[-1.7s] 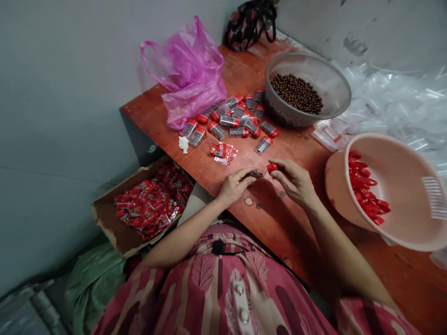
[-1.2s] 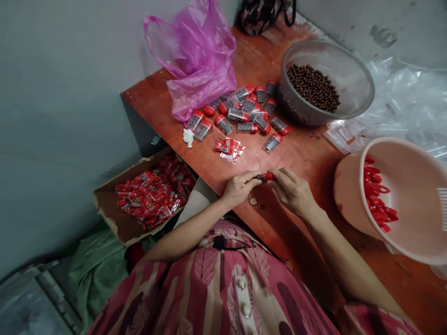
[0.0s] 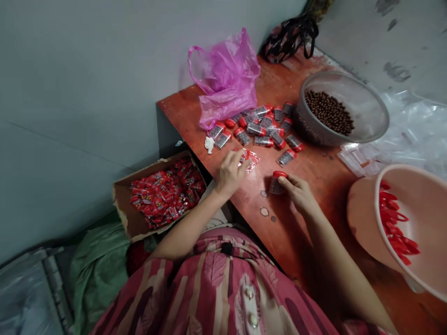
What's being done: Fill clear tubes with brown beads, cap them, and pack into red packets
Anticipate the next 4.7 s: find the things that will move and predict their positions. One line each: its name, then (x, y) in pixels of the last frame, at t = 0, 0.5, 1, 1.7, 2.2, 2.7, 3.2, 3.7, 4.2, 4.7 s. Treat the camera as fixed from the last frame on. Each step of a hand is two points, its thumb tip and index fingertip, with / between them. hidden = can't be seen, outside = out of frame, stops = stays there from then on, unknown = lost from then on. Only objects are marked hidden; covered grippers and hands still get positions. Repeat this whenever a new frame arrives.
clear tube of brown beads: (277, 185) (286, 192) (286, 192) (286, 192) (286, 192) (286, 192) (286, 192) (286, 192) (286, 192) (284, 188)
red printed packet: (245, 155) (249, 158) (255, 161) (259, 159) (261, 166) (258, 171) (268, 173) (268, 168) (266, 171) (255, 168)
left hand: (253, 162)/(248, 155) (244, 152)/(241, 156) (248, 157)/(248, 161) (243, 151)/(243, 152) (262, 164)/(259, 169) (259, 166)/(256, 173) (273, 170)/(270, 175) (268, 173)/(268, 175) (269, 169)/(266, 178) (261, 164)/(258, 167)
right hand: (278, 177)/(273, 177) (261, 164)/(263, 153) (267, 163)/(268, 166) (276, 160)/(277, 166) (275, 170)/(274, 169) (266, 183)/(260, 178) (272, 171)/(271, 169) (276, 167)/(276, 167) (274, 170)/(273, 169) (279, 188)/(285, 187)

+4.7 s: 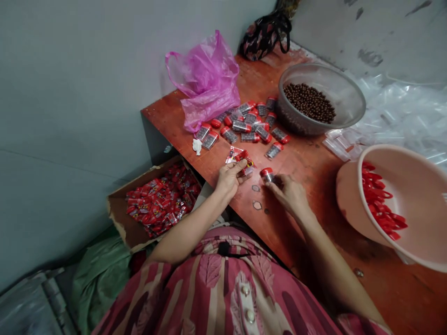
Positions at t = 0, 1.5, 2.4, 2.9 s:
clear tube of brown beads: (272, 181) (264, 180) (265, 175) (259, 176)
red printed packet: (244, 165) (254, 162) (258, 162) (251, 168)
left hand: (248, 159)/(245, 163) (265, 169)/(262, 172) (266, 169)/(264, 174) (267, 180)/(264, 183)
right hand: (269, 181)/(275, 179) (262, 180)/(264, 180) stops

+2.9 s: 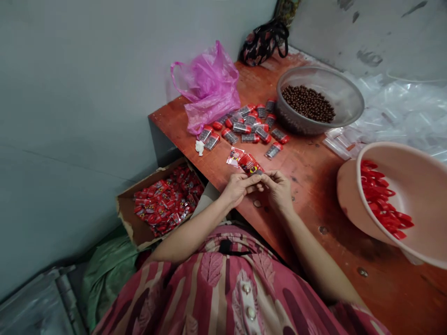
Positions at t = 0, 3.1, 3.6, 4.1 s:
tall jar with white lid: (286, 10) outside outside hidden
left hand: (265, 176)/(263, 180) outside outside outside

